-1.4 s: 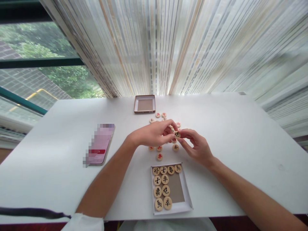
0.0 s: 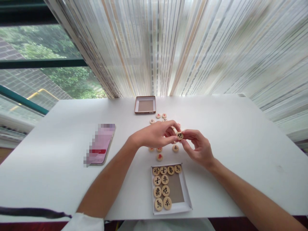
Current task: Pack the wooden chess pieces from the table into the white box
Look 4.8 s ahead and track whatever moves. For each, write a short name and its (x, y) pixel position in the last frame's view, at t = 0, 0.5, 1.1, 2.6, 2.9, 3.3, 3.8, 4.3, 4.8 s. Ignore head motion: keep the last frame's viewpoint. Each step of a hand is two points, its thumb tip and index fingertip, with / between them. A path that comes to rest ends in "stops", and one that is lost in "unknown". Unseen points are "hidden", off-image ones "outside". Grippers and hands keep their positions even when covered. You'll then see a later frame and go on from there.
round wooden chess piece with black cannon character: (180, 135) (178, 135) (180, 137) (176, 146) (177, 175) (176, 179) (172, 181) stops
left hand: (180, 140)/(182, 135) (183, 140)/(180, 136) (181, 134)/(180, 135) (157, 184)/(160, 178) stops
right hand: (182, 141)/(183, 133) (181, 143)/(181, 134) (182, 142)/(182, 133) (176, 150)/(173, 148) (183, 180)/(176, 180) (181, 184)/(175, 181) (175, 181)/(173, 184) (179, 187)/(176, 186) (177, 183)/(172, 182)

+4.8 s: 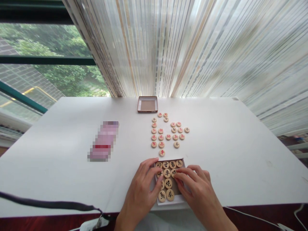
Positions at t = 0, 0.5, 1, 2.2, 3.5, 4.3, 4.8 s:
round wooden chess piece with black soldier character: (166, 120) (166, 120) (166, 120) hidden (166, 121) (183, 164) (177, 174)
left hand: (159, 176)/(162, 171) (159, 176)/(162, 172) (158, 174)/(161, 167) (169, 121)/(170, 120) (167, 122)/(167, 123) (183, 170)/(182, 159) (175, 180)/(178, 168)
right hand: (179, 177)/(174, 176) (178, 177)/(173, 175) (190, 171)/(186, 168) (196, 158)/(192, 156) (196, 158)/(192, 157) (189, 163)/(185, 162) (182, 172)/(179, 171)

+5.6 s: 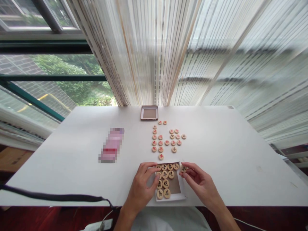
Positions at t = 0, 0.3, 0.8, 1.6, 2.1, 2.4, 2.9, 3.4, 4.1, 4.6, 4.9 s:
round wooden chess piece with black soldier character: (183, 169) (182, 169) (182, 171) (172, 178) (172, 178) (171, 178) (176, 174) (181, 174) (183, 176) (181, 178) (178, 181)
left hand: (156, 175)/(160, 170) (156, 174)/(161, 170) (156, 174)/(160, 170) (170, 184)/(171, 177) (169, 181)/(170, 175) (169, 184)/(171, 175) (162, 183)/(165, 173) (157, 181)/(160, 171) stops
right hand: (184, 173)/(181, 164) (182, 175)/(179, 165) (182, 175)/(180, 167) (174, 185)/(169, 175) (176, 183)/(171, 176) (176, 183)/(170, 174) (179, 180)/(174, 170) (185, 176)/(179, 168) (185, 179)/(182, 174) (183, 180)/(179, 179) (180, 182)/(177, 187)

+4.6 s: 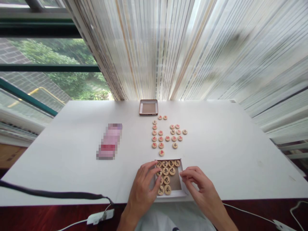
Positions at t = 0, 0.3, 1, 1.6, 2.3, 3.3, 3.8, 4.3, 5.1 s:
round wooden chess piece with black soldier character: (182, 175) (180, 178) (174, 180) stops
left hand: (157, 176)/(161, 169) (158, 176)/(161, 170) (158, 176)/(161, 170) (157, 176)/(161, 170) (157, 176)/(161, 170) (162, 150)/(165, 146) (174, 127)/(175, 124) (180, 131)/(180, 129) (190, 140)/(193, 133)
right hand: (185, 177)/(180, 176) (182, 179)/(178, 183) (174, 179)/(175, 182) (175, 182)/(175, 185) (177, 182)/(175, 182) (195, 160)/(193, 156) (196, 159)/(193, 157) (197, 159)/(194, 158) (199, 159)/(196, 156)

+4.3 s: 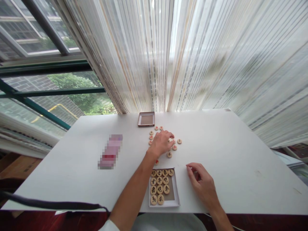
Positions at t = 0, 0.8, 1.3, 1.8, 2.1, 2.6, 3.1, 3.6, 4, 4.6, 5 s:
round wooden chess piece with black soldier character: (180, 142) (179, 145) (155, 173) (163, 181) (164, 183) (165, 181) (172, 183) (185, 178) (185, 178) (181, 181) (170, 193)
left hand: (174, 141)/(174, 138) (180, 149)/(183, 142) (156, 177)/(156, 170) (164, 184)/(167, 175) (166, 186)/(168, 177) (163, 182)/(167, 177) (160, 182)/(161, 176) (148, 177)/(151, 173) stops
right hand: (189, 168)/(187, 167) (191, 168)/(190, 165) (184, 172)/(181, 170) (171, 182)/(169, 179) (168, 183)/(166, 180) (167, 185)/(166, 181) (172, 188)/(171, 180) (188, 178)/(187, 176) (188, 179)/(185, 173) (181, 185)/(178, 177) (174, 195)/(170, 194)

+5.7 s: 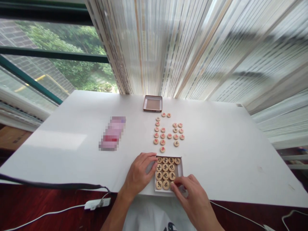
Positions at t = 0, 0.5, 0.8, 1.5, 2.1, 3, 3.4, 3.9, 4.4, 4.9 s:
round wooden chess piece with black soldier character: (176, 144) (176, 144) (176, 144) (176, 144) (176, 144) (175, 170) (172, 173) (174, 174) (174, 173) (182, 171)
left hand: (155, 164)/(159, 160) (155, 163)/(159, 160) (155, 163)/(159, 160) (155, 164)/(158, 160) (155, 163)/(158, 160) (172, 172)/(173, 168) (172, 172)/(171, 167) (172, 176)/(173, 168) (173, 178)/(174, 167) (169, 174)/(170, 169)
right hand: (173, 184)/(174, 187) (176, 187)/(176, 189) (175, 186)/(176, 188) (183, 172)/(182, 170) (176, 145)/(178, 145) (177, 174)/(177, 168) (175, 178)/(173, 169) (175, 179)/(172, 167) (177, 179)/(173, 168) (184, 172)/(183, 168)

